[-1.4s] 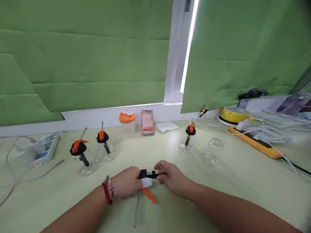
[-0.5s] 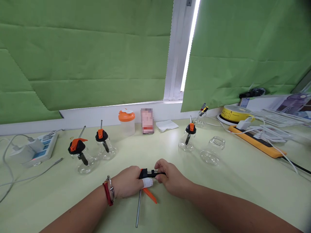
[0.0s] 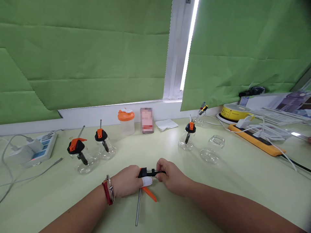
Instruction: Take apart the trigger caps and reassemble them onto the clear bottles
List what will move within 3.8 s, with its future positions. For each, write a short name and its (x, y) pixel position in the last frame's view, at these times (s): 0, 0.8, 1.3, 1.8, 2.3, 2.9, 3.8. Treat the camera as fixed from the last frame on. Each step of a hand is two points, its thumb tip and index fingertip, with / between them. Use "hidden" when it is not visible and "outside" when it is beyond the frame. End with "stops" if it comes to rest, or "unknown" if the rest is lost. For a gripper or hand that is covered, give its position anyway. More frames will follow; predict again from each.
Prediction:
orange trigger lever: (150, 193) (148, 193) (148, 193) (140, 189) (142, 195) stops
black plastic pump tube: (157, 172) (157, 172) (158, 172) (161, 165) (175, 161) (179, 160) (178, 157)
left hand: (152, 180)/(139, 182) (151, 180)/(138, 183) (151, 180)/(139, 182) (143, 176)/(136, 178) (146, 182)/(133, 183) (143, 178)/(131, 183) (144, 180)/(132, 185)
right hand: (159, 178)/(158, 173) (158, 176)/(158, 172) (157, 177)/(157, 171) (161, 169)/(161, 166) (174, 164)/(174, 163) (178, 162)/(178, 161) (177, 161)/(177, 159)

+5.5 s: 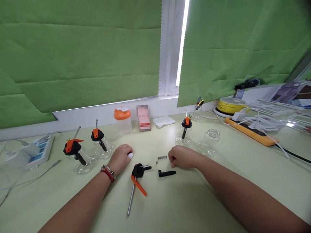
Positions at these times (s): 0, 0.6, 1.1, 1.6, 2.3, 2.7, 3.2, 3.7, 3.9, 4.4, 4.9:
small metal spring: (162, 157) (161, 158) (160, 158) (157, 157) (151, 163) (151, 162) (150, 160) (168, 157) stops
left hand: (132, 152)/(133, 156) (131, 154)/(132, 157) (128, 152)/(130, 154) (140, 156)/(143, 156) (141, 166)/(151, 166) (141, 163)/(150, 164) (143, 164)/(149, 161) (158, 198)/(167, 195) (159, 205)/(166, 198) (158, 208)/(165, 200) (159, 208)/(164, 201)
right hand: (176, 166)/(176, 167) (155, 170)/(156, 172) (165, 159)/(159, 159) (157, 152)/(156, 149) (154, 160)/(156, 156) (154, 161)/(154, 160) (153, 165)/(153, 163) (174, 157)/(171, 157) (174, 156)/(171, 155) (174, 155)/(169, 155) (170, 155)/(163, 149)

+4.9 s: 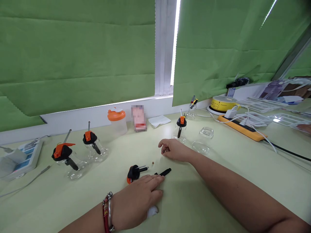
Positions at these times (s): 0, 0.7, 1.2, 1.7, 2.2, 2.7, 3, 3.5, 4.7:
left hand: (156, 210)/(161, 202) (155, 211)/(160, 202) (154, 209)/(161, 202) (154, 211)/(161, 204) (154, 212)/(162, 203) (162, 189)/(167, 180) (171, 163)/(169, 167) (169, 163)/(168, 170) (168, 178)/(170, 175)
right hand: (166, 154)/(159, 149) (169, 144)/(165, 146) (177, 145)/(173, 146) (178, 146)/(177, 149) (179, 146)/(177, 149) (172, 152)/(171, 153) stops

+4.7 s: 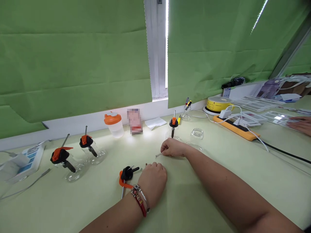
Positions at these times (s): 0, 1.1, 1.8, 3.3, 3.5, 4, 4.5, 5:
black cap with metal spout: (127, 173) (127, 173) (127, 173) (135, 215) (128, 195) (130, 171) (131, 166) (139, 147)
orange trigger lever: (123, 183) (123, 183) (123, 183) (126, 209) (107, 223) (116, 194) (114, 193) (121, 188)
black plastic pump tube: hidden (167, 161) (164, 161) hidden (153, 170) stops
small metal spring: (158, 155) (163, 158) stops
thin metal pin: hidden hidden hidden (139, 174) (133, 177) stops
left hand: (159, 178)/(162, 175) (157, 164)/(160, 167) (152, 158)/(151, 159) (130, 220)/(138, 212) (123, 208)/(128, 195) (129, 185)/(128, 178) (126, 174)/(122, 179) (123, 170)/(120, 175)
right hand: (164, 155)/(162, 155) (169, 159)/(166, 158) (166, 154)/(164, 154) (142, 165)/(145, 168) (138, 181)/(143, 181) (138, 171)/(136, 170) (138, 174)/(139, 178) (147, 150)/(151, 159)

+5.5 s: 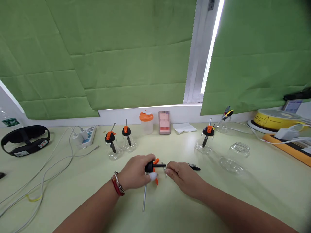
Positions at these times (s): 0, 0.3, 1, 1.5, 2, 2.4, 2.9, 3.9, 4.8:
black cap with metal spout: (149, 167) (133, 160) stops
black and orange trigger cap: (126, 131) (126, 131) (130, 128) (162, 168) (157, 166) (155, 164) (155, 165) (152, 161) (147, 165)
clear bottle: (130, 145) (130, 145) (133, 141) (175, 209) (165, 203) (161, 201) (161, 201) (159, 194) (172, 165)
left hand: (155, 174)/(155, 165) (137, 163)/(133, 161) (134, 131)/(130, 126) (165, 173)/(167, 161) (160, 168)/(163, 160) (157, 165)/(161, 158) (158, 164)/(161, 159) (154, 159)/(157, 154) (152, 159)/(151, 157)
right hand: (166, 169)/(173, 178) (170, 163)/(177, 173) (181, 147)/(181, 157) (181, 145)/(185, 158) (178, 148)/(183, 157) (179, 147)/(180, 154) (177, 153)/(178, 153) (177, 163)/(175, 163) (175, 160)/(170, 155)

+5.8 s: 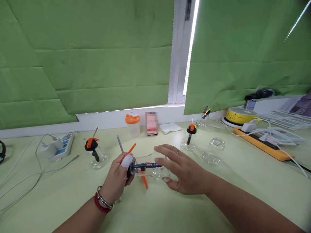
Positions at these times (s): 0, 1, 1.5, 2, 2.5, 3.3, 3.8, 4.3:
black and orange trigger cap: (131, 166) (148, 190) (141, 179) (142, 177) (143, 176) (149, 179) (151, 185) (150, 182)
clear bottle: (156, 168) (179, 192) (193, 177) (209, 160) (205, 155) stops
left hand: (133, 154)/(135, 164) (155, 179)/(149, 189) (145, 162)/(142, 178) (144, 163)/(147, 173) (145, 163)/(146, 176) (156, 186)/(149, 190) (159, 190)/(147, 198) (156, 185)/(146, 192)
right hand: (167, 181)/(155, 161) (186, 211)/(179, 168) (202, 185)/(201, 176) (205, 168)/(213, 154) (201, 174)/(203, 158) (166, 177)/(164, 181) (167, 183)/(161, 174) (164, 179)/(162, 177)

